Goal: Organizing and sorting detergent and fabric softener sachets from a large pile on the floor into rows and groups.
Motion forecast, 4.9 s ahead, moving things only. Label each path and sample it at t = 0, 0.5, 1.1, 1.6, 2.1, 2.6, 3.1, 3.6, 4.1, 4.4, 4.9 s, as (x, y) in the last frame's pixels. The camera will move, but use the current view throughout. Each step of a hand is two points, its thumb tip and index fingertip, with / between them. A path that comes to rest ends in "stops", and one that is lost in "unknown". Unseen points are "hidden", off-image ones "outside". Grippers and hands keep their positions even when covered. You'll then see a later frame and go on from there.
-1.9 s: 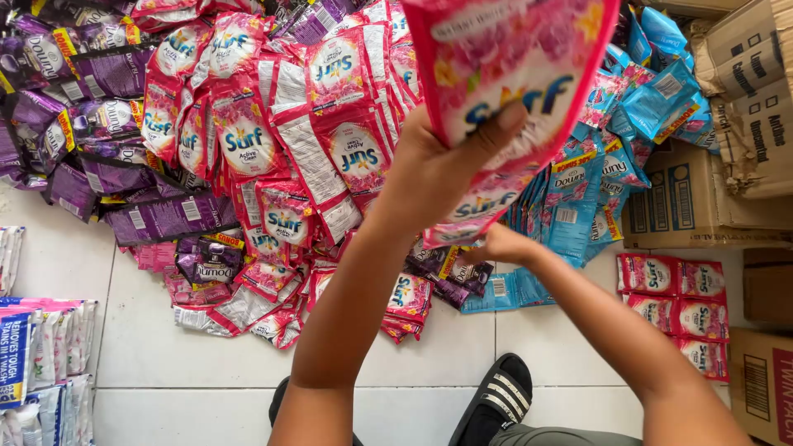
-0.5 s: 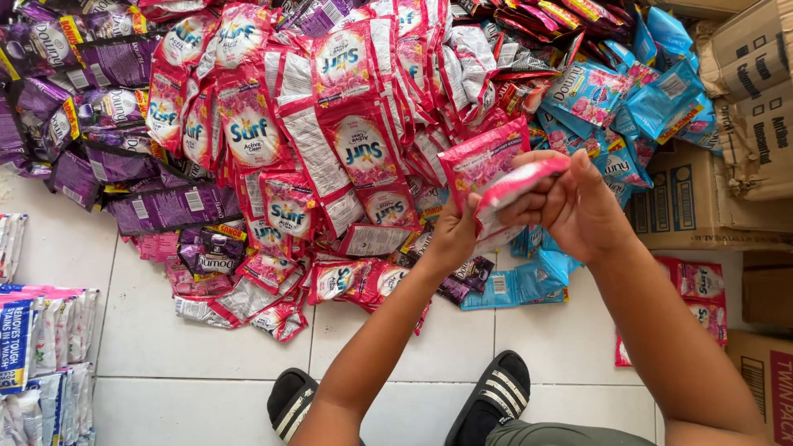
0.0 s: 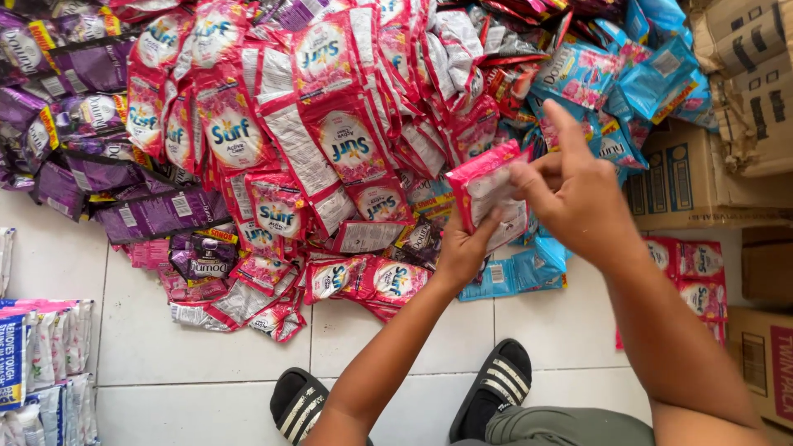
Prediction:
pink Surf sachet strip: (492, 192) (511, 202) (584, 291) (630, 355) (705, 355) (694, 354) (702, 347) (682, 354) (651, 329) stops
pink Surf sachet strip: (365, 279) (365, 279) (365, 279) (365, 279) (365, 279) (365, 279) (365, 279) (365, 279) (365, 279) (365, 279) (343, 275)
left hand: (497, 212)/(492, 187) (519, 228)/(502, 196) (506, 248)/(531, 258) (564, 329)/(553, 328) (663, 356)/(644, 338) (659, 346)/(627, 339) (652, 335)/(621, 344) (624, 353)/(593, 330) (481, 250)/(468, 238) (336, 256)/(299, 258) (288, 262)/(278, 255)
right hand: (515, 167)/(550, 105) (490, 237)/(534, 142) (667, 316)/(705, 236) (688, 378)/(729, 355) (748, 376)/(771, 365) (737, 361)/(744, 361) (683, 325)/(714, 334) (675, 332)/(713, 349) (564, 263)/(548, 245) (443, 272)/(429, 261) (398, 284)/(397, 264)

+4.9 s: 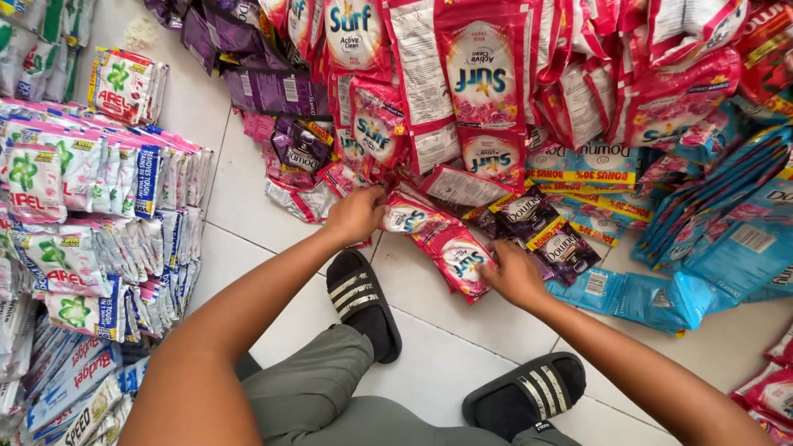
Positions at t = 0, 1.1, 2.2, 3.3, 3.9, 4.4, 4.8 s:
pink Surf sachet strip: (432, 238) (439, 275) (558, 308) outside outside outside outside
left hand: (386, 210)/(382, 200) (398, 268)/(416, 247) (499, 269)/(500, 259) outside/(776, 402) outside outside outside
right hand: (482, 267)/(489, 247) (465, 327)/(487, 275) (621, 343)/(623, 323) outside outside outside outside

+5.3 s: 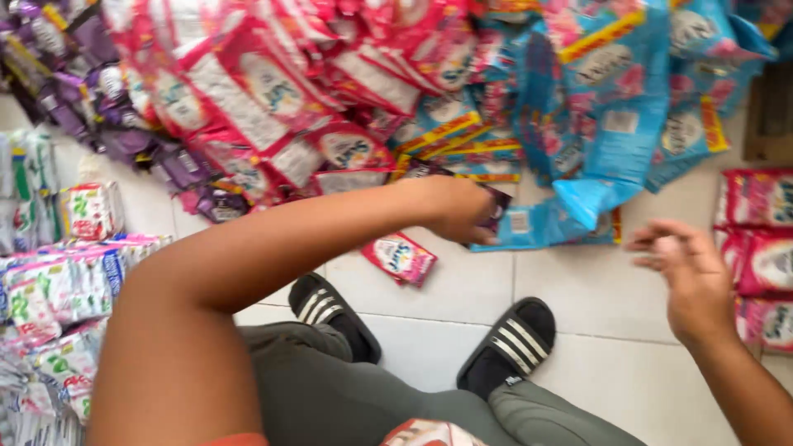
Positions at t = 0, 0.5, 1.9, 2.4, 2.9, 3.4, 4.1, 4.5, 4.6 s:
pink Surf sachet strip: (390, 254) (390, 239) (489, 285) (496, 277) (489, 274) (489, 277) (498, 281) (522, 266) (548, 266)
left hand: (490, 246)/(470, 226) (335, 220)/(323, 215) (422, 265)/(423, 258) (425, 263)/(426, 245) (421, 256)/(423, 234) (418, 252)/(418, 235) (444, 259)/(441, 246) (471, 248)/(474, 235) (498, 240)/(501, 226)
right hand: (667, 242)/(655, 227) (431, 264)/(437, 243) (536, 295)/(543, 281) (574, 288)/(583, 273) (555, 263)/(555, 250) (569, 267)/(569, 262) (546, 292)/(556, 279) (610, 302)/(617, 279) (661, 314)/(668, 283)

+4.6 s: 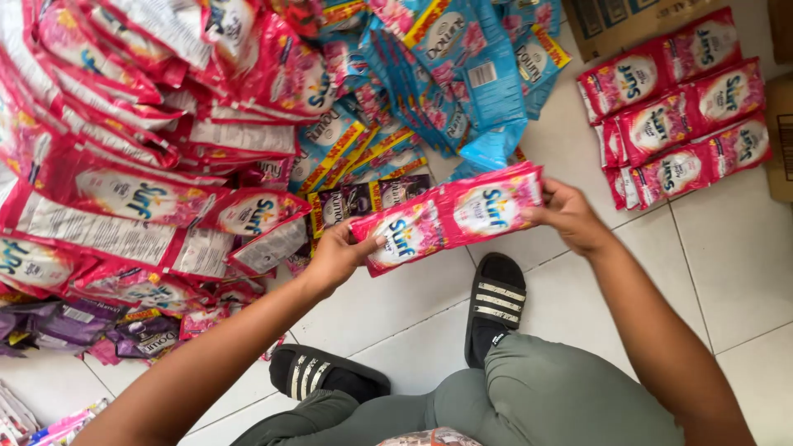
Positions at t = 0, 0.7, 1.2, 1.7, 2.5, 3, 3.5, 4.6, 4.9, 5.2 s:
pink Surf sachet strip: (444, 219) (637, 82) (637, 62) (662, 58) (606, 50) stops
long pink Surf sachet strip: (130, 197) (130, 197) (130, 197) (130, 197) (130, 197) (130, 197) (130, 197) (70, 199) (100, 186) (8, 174)
left hand: (382, 238)/(379, 224) (587, 98)/(574, 94) (588, 81)/(573, 84) (634, 123)/(640, 72) (620, 135)/(634, 88) (597, 210)/(617, 193) (414, 233)/(408, 190) (90, 241)/(101, 223) (9, 266)/(26, 256) outside
right hand: (526, 214)/(518, 187) (723, 58)/(740, 38) (717, 35)/(737, 8) (683, 40)/(733, 8) (683, 72)/(727, 44) (666, 117)/(707, 120) (476, 174)/(464, 145) (182, 261)/(177, 249) (134, 214)/(135, 185) (25, 203)/(11, 158)

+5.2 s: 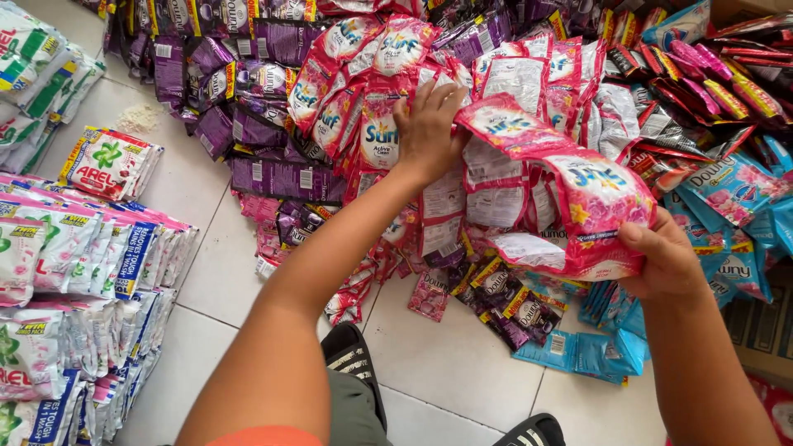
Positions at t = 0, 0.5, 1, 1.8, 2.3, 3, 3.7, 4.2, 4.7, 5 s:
long pink Surf sachet strip: (576, 186) (540, 194) (637, 221) (614, 252) (605, 245) (529, 190) (536, 202) (685, 218) (694, 245) (652, 232)
left hand: (467, 128)/(461, 87) (540, 102)/(550, 88) (638, 209)/(673, 181) (613, 148)/(655, 131) (619, 212)/(630, 203) (575, 68)/(579, 75) (569, 87)/(570, 81) (659, 224)/(680, 175) (678, 268)/(698, 205) (630, 238)/(637, 205)
right hand: (628, 227)/(601, 191) (552, 264)/(538, 249) (697, 237)/(689, 211) (706, 215)/(717, 203) (709, 213)/(718, 189) (494, 312)/(482, 293) (623, 277)/(622, 265) (713, 230)/(707, 215) (742, 247)/(726, 226) (747, 280)/(671, 273)

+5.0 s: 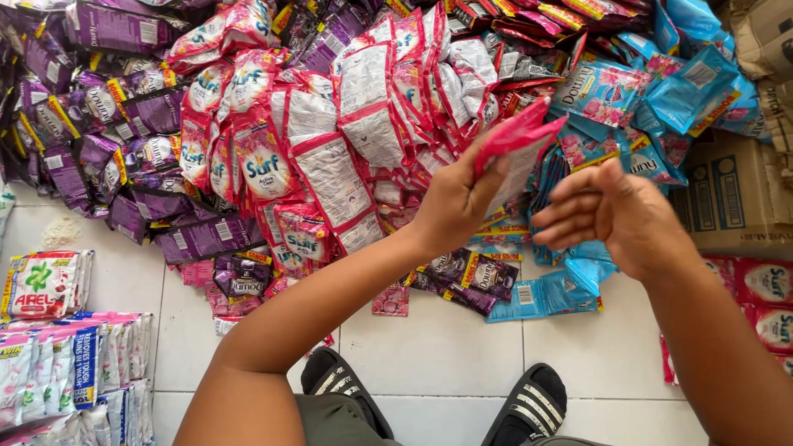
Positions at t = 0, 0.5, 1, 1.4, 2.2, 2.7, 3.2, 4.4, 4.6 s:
long pink Surf sachet strip: (518, 151) (545, 207) (516, 226) (574, 262) (610, 310) (713, 291) (712, 277) (717, 275) (717, 268)
left hand: (504, 164)/(505, 129) (533, 252)/(545, 188) (445, 194)/(478, 203) (473, 214)/(497, 234) (609, 298)/(591, 287) (704, 290)/(690, 280) (698, 274)/(676, 264) (684, 266)/(638, 258) (672, 291)/(619, 289)
right hand: (615, 162)/(563, 180) (536, 217)/(526, 214) (569, 239)/(551, 229) (694, 300)/(668, 288) (652, 350)/(647, 339) (780, 314)/(792, 313) (781, 297)/(788, 295) (775, 325)/(781, 317) (731, 335)/(745, 335)

